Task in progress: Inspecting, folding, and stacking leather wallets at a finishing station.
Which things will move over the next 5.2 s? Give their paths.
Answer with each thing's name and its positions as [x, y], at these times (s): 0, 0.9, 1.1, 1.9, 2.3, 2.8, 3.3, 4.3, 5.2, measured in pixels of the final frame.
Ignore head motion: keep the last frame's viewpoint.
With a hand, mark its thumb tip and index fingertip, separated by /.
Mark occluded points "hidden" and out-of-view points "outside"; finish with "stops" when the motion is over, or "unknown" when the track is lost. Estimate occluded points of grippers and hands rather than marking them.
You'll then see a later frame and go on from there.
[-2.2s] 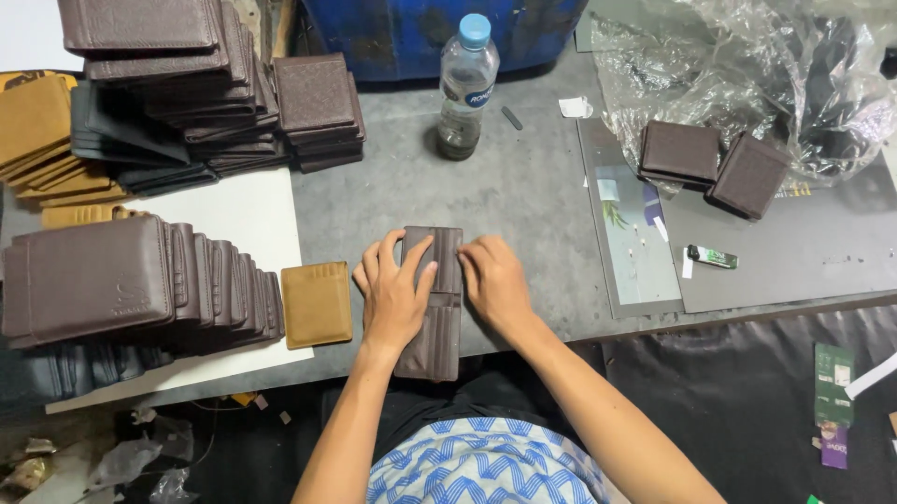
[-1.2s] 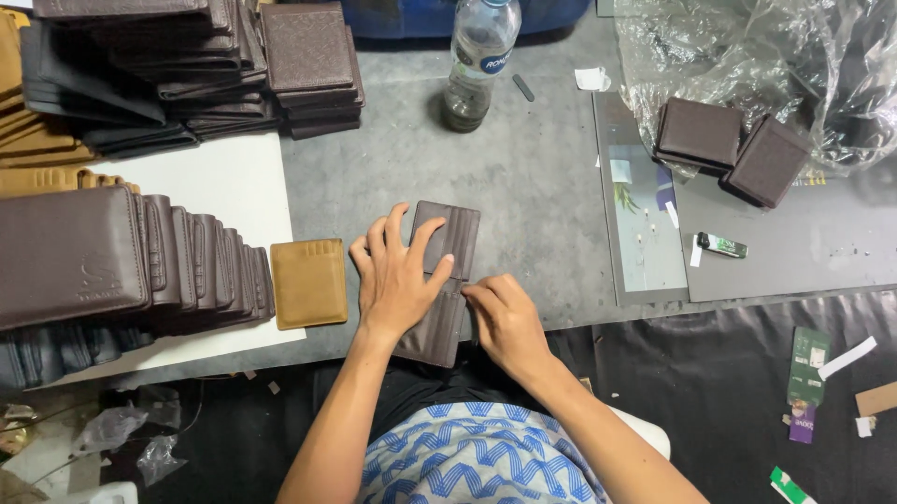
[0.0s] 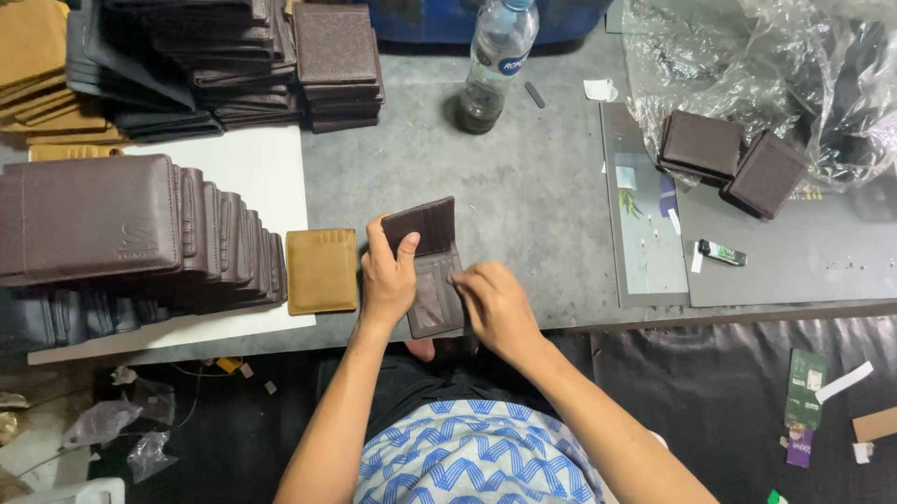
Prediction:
dark brown leather bifold wallet: [428, 266] [427, 262] [426, 260] [424, 258] [423, 255] [423, 255] [424, 256] [431, 277] [456, 302]
small gray-brown cloth: hidden [449, 297] [436, 259] hidden hidden [441, 266] [515, 312] hidden hidden
left hand: [411, 233]/[395, 219] [401, 232]/[396, 224] [400, 230]/[396, 222] [395, 232]/[392, 227] [397, 228]/[391, 221] [396, 229]/[387, 220] [381, 246]/[363, 227] [403, 282]/[408, 266] [441, 301]/[444, 287]
right hand: [459, 287]/[454, 280] [457, 303]/[445, 296] [445, 263]/[437, 256] [448, 266]/[437, 259] [431, 305]/[415, 301] [451, 267]/[445, 264] [519, 304]/[500, 299] [458, 347]/[444, 331] [506, 238]/[497, 229]

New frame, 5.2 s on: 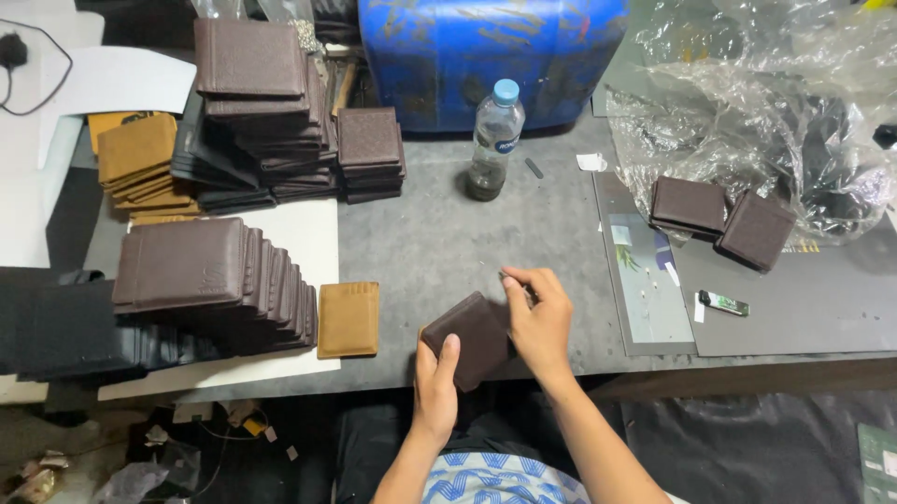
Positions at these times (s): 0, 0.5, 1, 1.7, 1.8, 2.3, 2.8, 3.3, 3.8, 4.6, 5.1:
dark brown leather bifold wallet: [467, 340] [487, 324] [495, 367] [429, 244] [408, 197] [372, 125] stops
dark brown leather bifold wallet: [755, 231] [755, 231] [755, 231] [755, 231] [755, 231] [755, 231] [755, 231] [751, 224] [696, 275] [546, 324] [536, 314]
left hand: [452, 337]/[456, 327] [468, 353]/[489, 354] [440, 343]/[467, 311] [446, 344]/[450, 335] [446, 345]/[457, 340] [451, 342]/[458, 336] [440, 323]/[444, 315] [517, 317]/[524, 313] [465, 308]/[471, 291] [363, 317]/[392, 294] [440, 323]/[439, 291]
right hand: [509, 281]/[501, 274] [502, 330]/[503, 347] [516, 354]/[508, 365] [451, 269]/[446, 285] [429, 219]/[438, 244] [395, 168]/[407, 196] [653, 305]/[636, 282] [748, 236]/[764, 254] [690, 295]/[697, 295] [544, 352]/[553, 346] [527, 338]/[541, 341]

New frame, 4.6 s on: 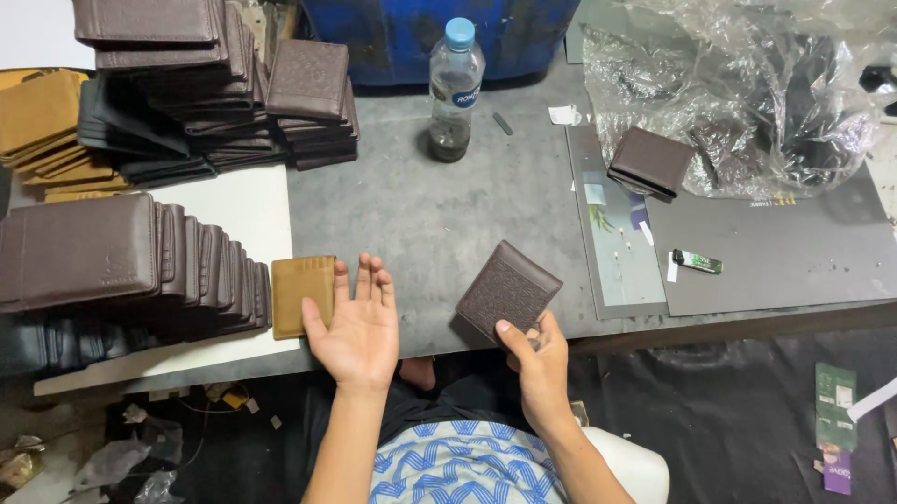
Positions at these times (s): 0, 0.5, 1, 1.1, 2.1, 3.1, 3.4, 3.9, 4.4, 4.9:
dark brown leather bifold wallet: [509, 293] [499, 282] [410, 321] [406, 319] [440, 280] stops
small gray-brown cloth: hidden hidden hidden [492, 329] [465, 316] [476, 326] [464, 334] [460, 340] [450, 331] [445, 330]
left hand: [307, 296]/[338, 269] [389, 300]/[389, 264] [348, 291]/[411, 260] [343, 290]/[408, 261] [473, 325]/[469, 303] [458, 335]/[467, 325] [435, 317]/[442, 341] [448, 349]/[449, 328] [423, 325]/[432, 326] [437, 336]/[441, 321]
right hand: [503, 324]/[514, 316] [486, 309]/[501, 311] [481, 332]/[472, 321] [492, 341]/[486, 313] [476, 325]/[483, 307] [474, 314]/[475, 300] [463, 336]/[469, 301] [485, 318]/[481, 315] [464, 330]/[466, 308] [460, 337]/[459, 329]

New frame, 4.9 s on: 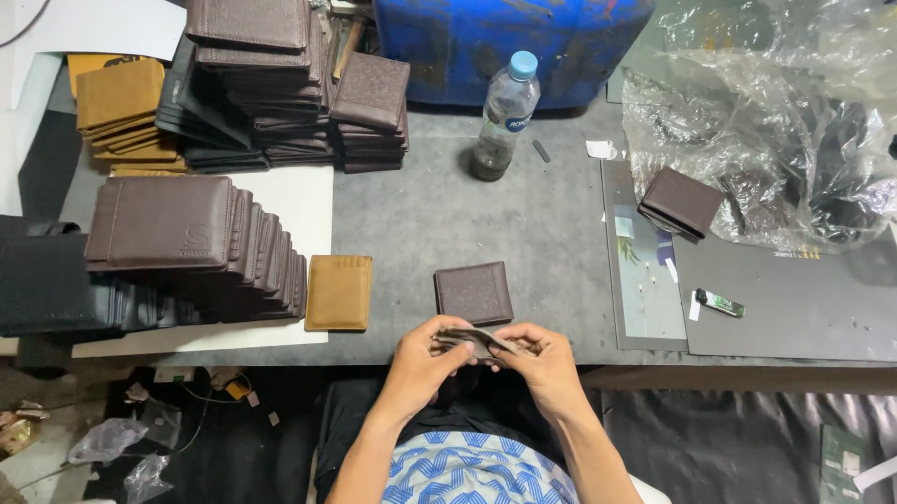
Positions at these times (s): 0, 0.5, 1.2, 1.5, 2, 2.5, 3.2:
small gray-brown cloth: [476, 342] [469, 346] [471, 352] [469, 364] [469, 363] [484, 360] [479, 352]
left hand: [469, 347]/[473, 332] [438, 320]/[460, 323] [467, 346]/[464, 348] [464, 353]/[464, 362] [456, 351]/[461, 343] [479, 355]/[467, 348] [472, 344]/[477, 340]
right hand: [490, 350]/[491, 342] [511, 358]/[479, 343] [481, 353]/[476, 354] [480, 364]/[467, 364] [480, 374]/[478, 379] [488, 353]/[489, 362] [469, 358]/[466, 348]

